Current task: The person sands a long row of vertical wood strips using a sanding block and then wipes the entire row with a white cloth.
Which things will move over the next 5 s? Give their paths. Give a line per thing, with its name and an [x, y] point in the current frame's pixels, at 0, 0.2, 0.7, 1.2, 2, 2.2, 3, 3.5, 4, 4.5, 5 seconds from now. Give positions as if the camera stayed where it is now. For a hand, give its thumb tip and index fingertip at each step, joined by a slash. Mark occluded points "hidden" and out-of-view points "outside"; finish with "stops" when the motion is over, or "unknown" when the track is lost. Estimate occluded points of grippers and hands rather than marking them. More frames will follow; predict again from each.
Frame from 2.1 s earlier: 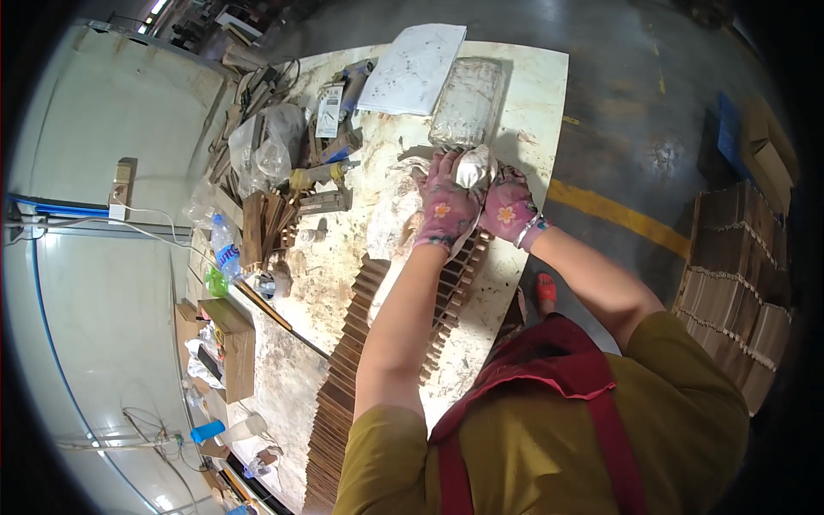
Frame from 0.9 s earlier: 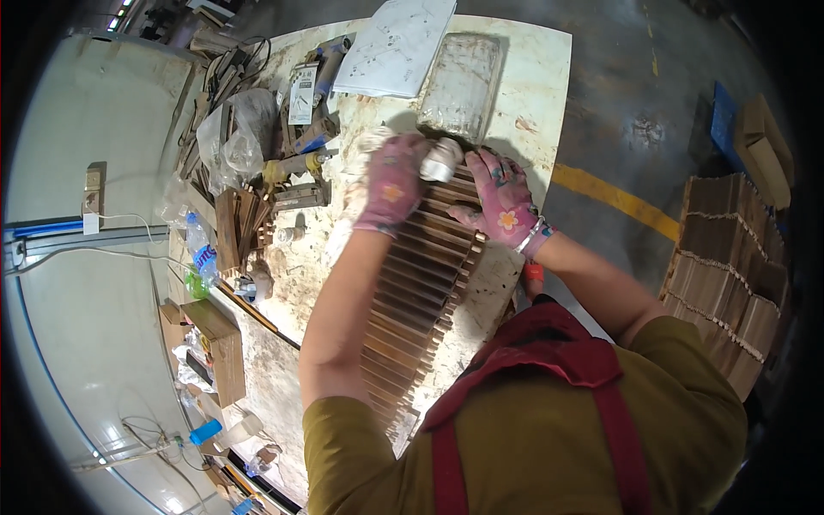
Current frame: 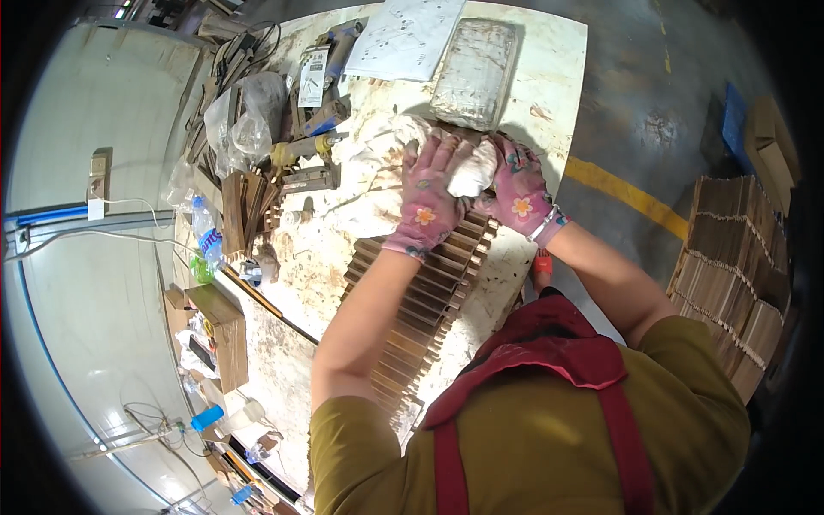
stained white cloth: [406, 167] [379, 149] [342, 178] [449, 174] [449, 171] [444, 167] [468, 268] [369, 323] [351, 321] [341, 341] [337, 355]
left hand: [448, 189]/[459, 144] [399, 159]/[383, 140] [361, 186]/[341, 168] [372, 195]/[347, 160] [405, 202]/[390, 173] [377, 223]/[359, 197] [391, 262]/[356, 222] [381, 329]/[348, 306] [371, 334]/[353, 313] [357, 362]/[338, 340] [355, 424]/[328, 407]
right hand: [471, 198]/[491, 145] [467, 195]/[488, 139] [466, 213]/[473, 145] [437, 118]/[428, 101] [481, 205]/[445, 192] [427, 173]/[415, 146] [471, 263]/[453, 257] [422, 324]/[403, 277] [423, 372]/[399, 327] [427, 373]/[388, 343] [314, 349]/[310, 330]

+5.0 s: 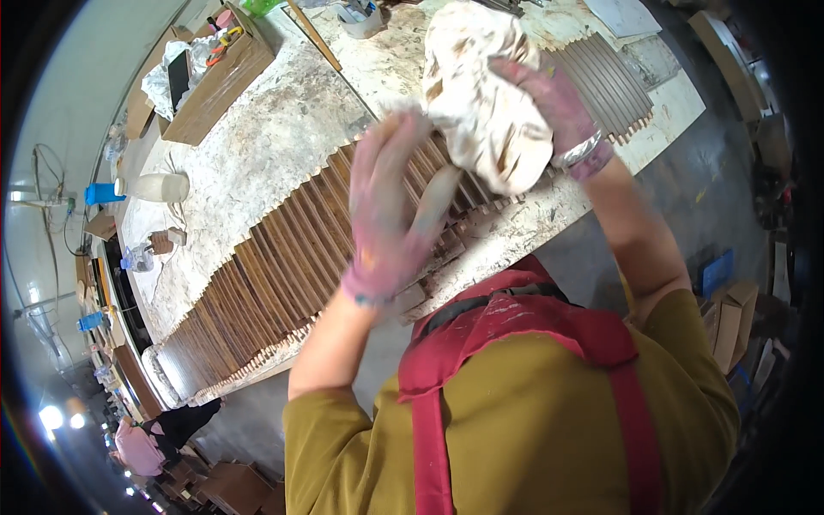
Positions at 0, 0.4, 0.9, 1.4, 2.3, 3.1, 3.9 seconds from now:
stained white cloth: [483, 100] [434, 123] [443, 159] [437, 159] [393, 160] [358, 110] [373, 87]
left hand: [466, 190]/[448, 138] [490, 257]/[485, 236] [468, 233]/[455, 219] [470, 232]/[453, 220] [477, 247]/[451, 228] [477, 246]/[451, 224] [482, 243]/[455, 222]
right hand: [485, 66]/[470, 57] [428, 146]/[409, 122] [474, 194]/[454, 192] [464, 194]/[442, 190] [447, 207]/[413, 226] [395, 141]/[365, 137] [360, 89]/[363, 81]

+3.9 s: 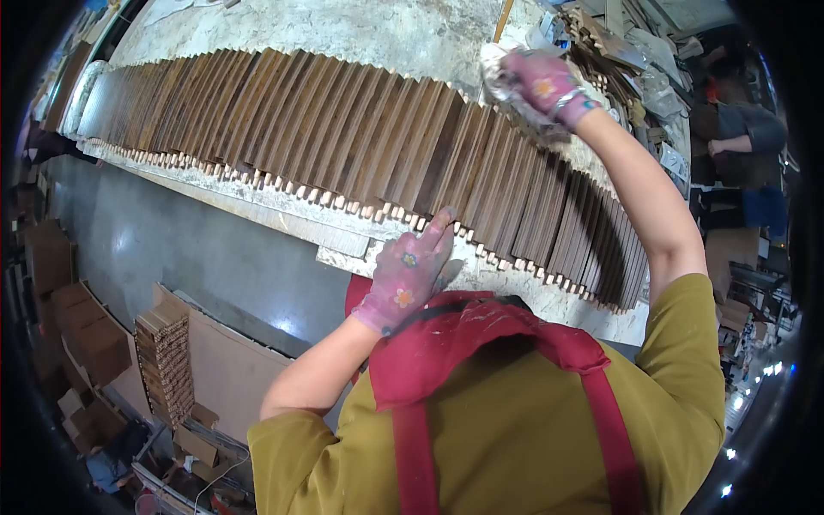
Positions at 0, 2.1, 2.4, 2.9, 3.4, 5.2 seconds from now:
stained white cloth: [512, 88] [487, 109] [515, 86] [477, 76] [408, 96] [368, 116]
left hand: [449, 265]/[451, 230] [439, 257]/[451, 224] [433, 264]/[436, 228] [424, 247]/[432, 213] [398, 250]/[410, 217] [360, 253]/[374, 223]
right hand: [506, 77]/[512, 75] [472, 131]/[468, 127] [504, 52]/[496, 34] [458, 45]/[457, 29] [411, 98]/[406, 81] [348, 152]/[333, 116]

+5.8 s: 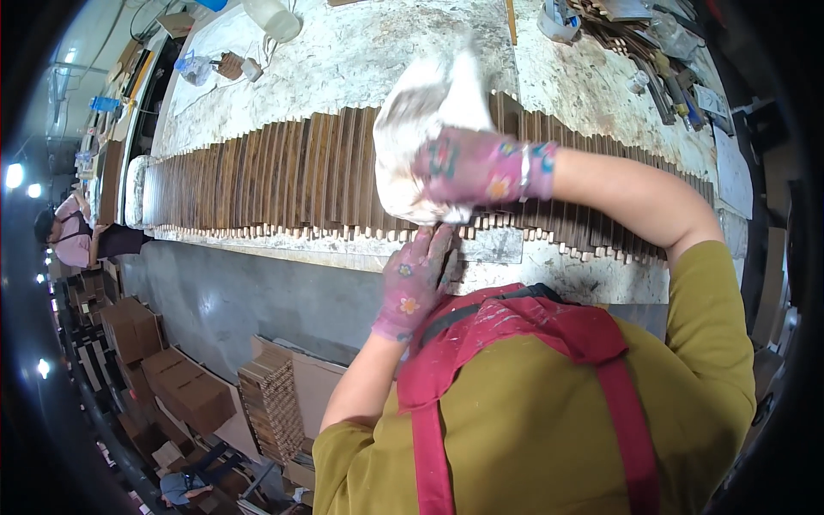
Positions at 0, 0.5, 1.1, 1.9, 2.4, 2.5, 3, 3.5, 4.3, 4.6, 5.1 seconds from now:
stained white cloth: [425, 135] [424, 120] [464, 65] [460, 64] [456, 112] [455, 123] [447, 149] [410, 138] [384, 151] [380, 147] [358, 145]
left hand: [451, 258]/[447, 227] [447, 254]/[446, 223] [445, 252]/[446, 223] [445, 254]/[446, 223] [436, 254]/[431, 243] [436, 251]/[430, 242] [435, 253]/[433, 251] [414, 240]/[406, 238] [396, 233]/[391, 243] [401, 239]/[392, 233] [377, 240]/[373, 237]
right hand: [442, 177]/[424, 173] [435, 141]/[428, 128] [440, 99]/[448, 94] [427, 86]/[441, 92] [454, 126]/[448, 118] [456, 157]/[453, 149] [438, 212]/[434, 203] [414, 180]/[380, 154] [396, 186]/[383, 179] [396, 187]/[368, 175] [370, 181]/[358, 165]

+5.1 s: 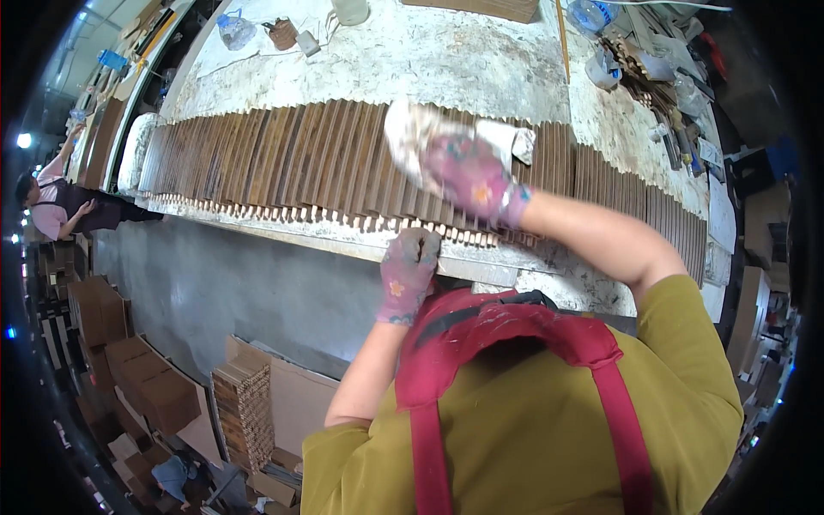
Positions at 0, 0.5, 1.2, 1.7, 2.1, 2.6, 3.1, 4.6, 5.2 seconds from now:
stained white cloth: [435, 142] [395, 141] [380, 141] [391, 121] [444, 59] [405, 105] [399, 97] [410, 114] [380, 125]
left hand: [435, 240]/[427, 238] [417, 241]/[413, 235] [398, 241]/[400, 220] [403, 248]/[406, 226] [403, 243]/[403, 221] [403, 249]/[400, 226] [409, 241]/[413, 226] [398, 247]/[400, 220] [376, 244]/[383, 208]
right hand: [441, 179]/[430, 162] [400, 191]/[391, 165] [413, 160]/[401, 160] [402, 173]/[397, 166] [415, 83]/[418, 76] [423, 138]/[407, 135] [417, 128]/[409, 122] [401, 146]/[407, 136] [394, 167]/[391, 162]

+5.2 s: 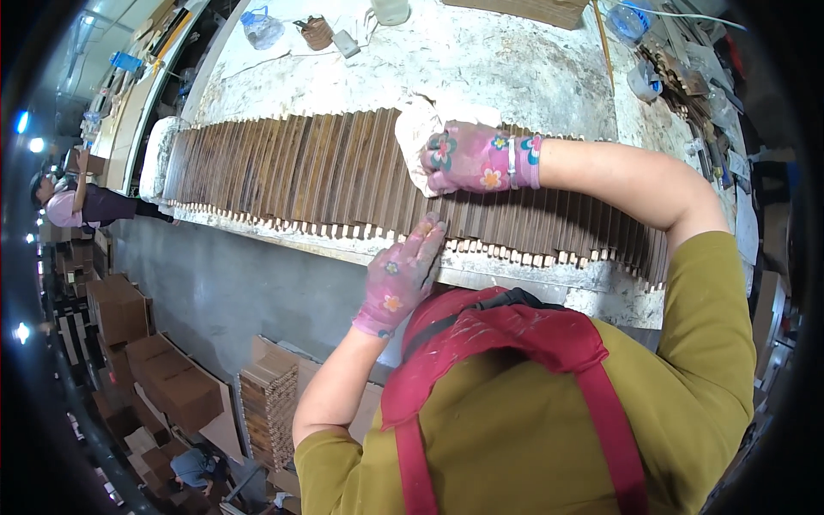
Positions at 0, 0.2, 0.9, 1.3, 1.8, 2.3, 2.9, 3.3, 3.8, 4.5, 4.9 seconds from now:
stained white cloth: [431, 139] [468, 88] [487, 66] [493, 66] [490, 71] [489, 99] [482, 136] [477, 109] [455, 137] [499, 68] [468, 153]
left hand: [430, 263]/[439, 228] [432, 262]/[439, 228] [430, 259]/[437, 231] [425, 255]/[432, 229] [417, 258]/[427, 221] [442, 271]/[457, 245] [462, 259]/[469, 229] [435, 272]/[443, 233] [439, 265]/[443, 235] stops
right hand: [448, 184]/[444, 178] [442, 125]/[453, 118] [458, 90]/[461, 82] [470, 86]/[468, 82] [451, 90]/[456, 80] [482, 120]/[482, 116] [480, 191]/[477, 190] [462, 125]/[453, 124] [457, 194]/[446, 193] [476, 79]/[478, 75] [463, 219]/[459, 213]

